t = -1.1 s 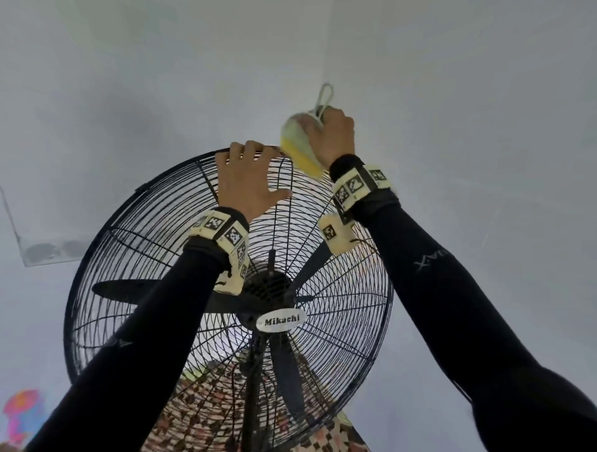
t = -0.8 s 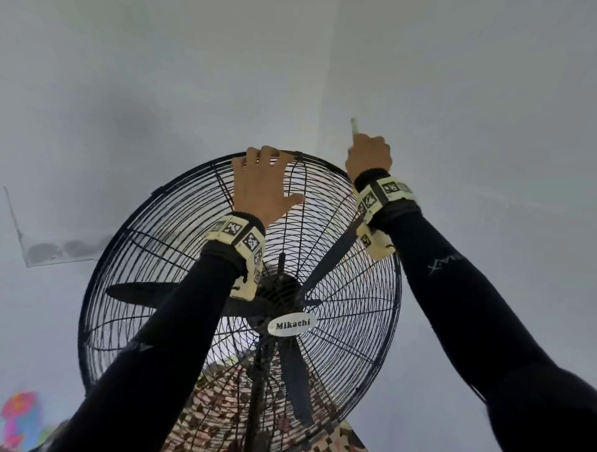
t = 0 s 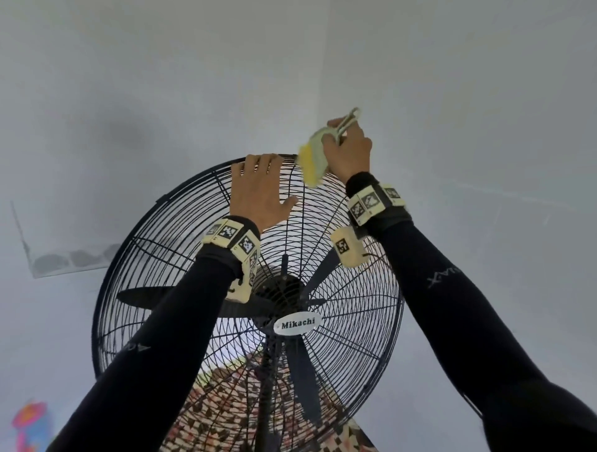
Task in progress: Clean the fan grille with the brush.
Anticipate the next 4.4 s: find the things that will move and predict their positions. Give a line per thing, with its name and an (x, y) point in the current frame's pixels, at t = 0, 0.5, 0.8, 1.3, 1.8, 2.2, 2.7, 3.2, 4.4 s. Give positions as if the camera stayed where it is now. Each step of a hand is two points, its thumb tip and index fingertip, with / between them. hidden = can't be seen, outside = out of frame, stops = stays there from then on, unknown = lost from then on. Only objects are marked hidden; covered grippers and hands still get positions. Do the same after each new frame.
pale green brush with yellow bristles: (320, 152) (318, 139) (321, 166) (320, 206) (324, 206) (321, 253) (331, 246) (319, 304) (313, 260)
left hand: (294, 196)/(275, 160) (295, 196)/(278, 161) (286, 206)/(269, 161) (279, 217)/(259, 165) (278, 217)/(260, 167) (278, 217)/(257, 167) (280, 217)/(259, 166) (278, 217)/(257, 166) (254, 221)/(193, 173)
right hand: (327, 139)/(325, 133) (326, 126)/(326, 121) (330, 155)/(336, 143) (326, 196)/(327, 179) (332, 207)/(336, 193) (327, 240)/(326, 228) (335, 243)/(339, 227) (325, 291)/(324, 277) (311, 279)/(316, 252)

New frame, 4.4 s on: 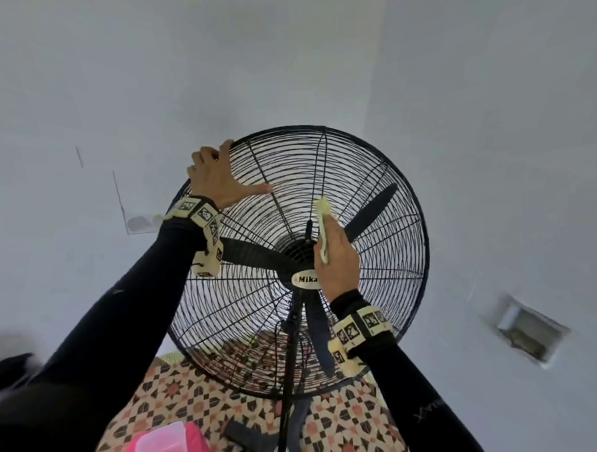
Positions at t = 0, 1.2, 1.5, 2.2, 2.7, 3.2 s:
pale green brush with yellow bristles: (323, 222) (314, 244) (329, 261) (330, 308) (260, 349) outside
left hand: (273, 184)/(227, 143) (271, 184)/(227, 141) (276, 186)/(224, 145) (249, 201)/(207, 164) (167, 354)/(169, 356) outside
right hand: (320, 239)/(327, 214) (311, 264)/(315, 246) (323, 272)/(327, 263) (336, 303)/(337, 293) (244, 373)/(257, 365) outside

